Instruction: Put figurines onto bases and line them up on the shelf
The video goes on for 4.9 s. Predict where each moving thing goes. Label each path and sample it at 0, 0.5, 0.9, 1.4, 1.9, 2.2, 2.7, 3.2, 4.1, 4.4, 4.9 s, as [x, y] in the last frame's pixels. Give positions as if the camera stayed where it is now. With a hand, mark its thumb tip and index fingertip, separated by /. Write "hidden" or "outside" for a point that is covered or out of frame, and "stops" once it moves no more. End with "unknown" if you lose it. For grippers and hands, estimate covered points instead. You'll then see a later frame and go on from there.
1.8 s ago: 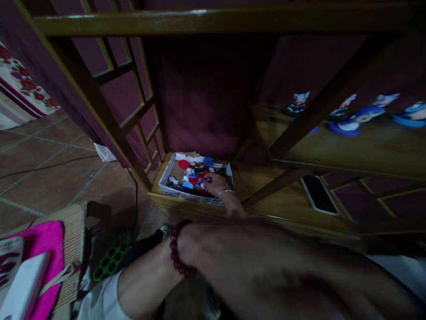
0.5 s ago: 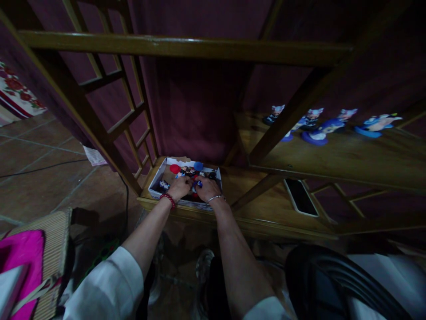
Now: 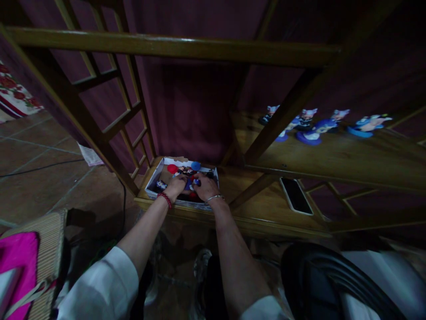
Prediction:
right hand: [193, 185]/[193, 176] [195, 183]/[193, 176] [196, 181]/[195, 175] [197, 179]/[196, 175] stops

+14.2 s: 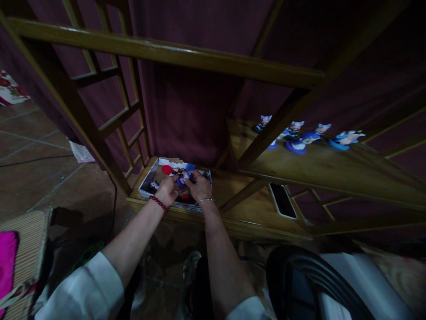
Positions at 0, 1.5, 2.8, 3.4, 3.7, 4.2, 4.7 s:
small white and blue cat figurine: [186, 176] [189, 193] [227, 208] [263, 212] [283, 216] [322, 224] [369, 228]
round purple figurine base: [182, 183] [181, 206] [223, 229] [260, 236] [293, 250] [323, 244] [370, 248]
left hand: [180, 177]/[182, 174] [180, 197]/[179, 193] [223, 222]/[219, 214] [256, 234]/[256, 228] [295, 251]/[297, 239] [336, 263]/[346, 250] [380, 263]/[397, 252]
right hand: [185, 180]/[187, 173] [188, 198]/[188, 186] [228, 220]/[225, 197] [257, 226]/[258, 195] [281, 230]/[281, 198] [318, 241]/[313, 214] [362, 249]/[352, 223]

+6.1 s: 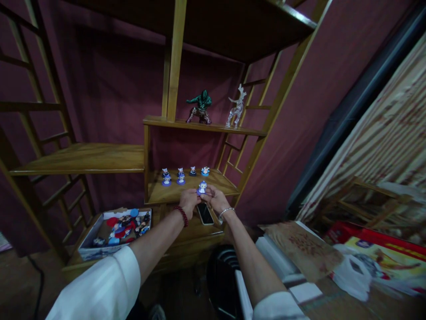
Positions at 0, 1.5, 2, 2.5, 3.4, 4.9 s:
small white and blue cat figurine: [202, 187] [199, 178] [197, 176] stops
round purple figurine base: [201, 192] [198, 183] [197, 181] stops
right hand: [200, 196]/[202, 187] [198, 186]/[198, 177] stops

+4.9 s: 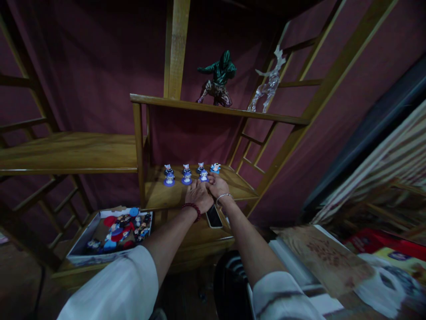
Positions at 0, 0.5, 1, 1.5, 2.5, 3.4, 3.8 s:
left hand: [209, 194]/[206, 186] [210, 193]/[207, 186] [210, 193]/[207, 186] [209, 193]/[207, 187] [208, 196]/[206, 186] [204, 219]/[208, 199] [200, 232]/[203, 212]
right hand: [206, 183]/[208, 174] [206, 183]/[208, 175] [207, 184]/[207, 175] [206, 184]/[207, 174] [207, 183]/[209, 175] [211, 196]/[205, 193] [208, 205]/[202, 200]

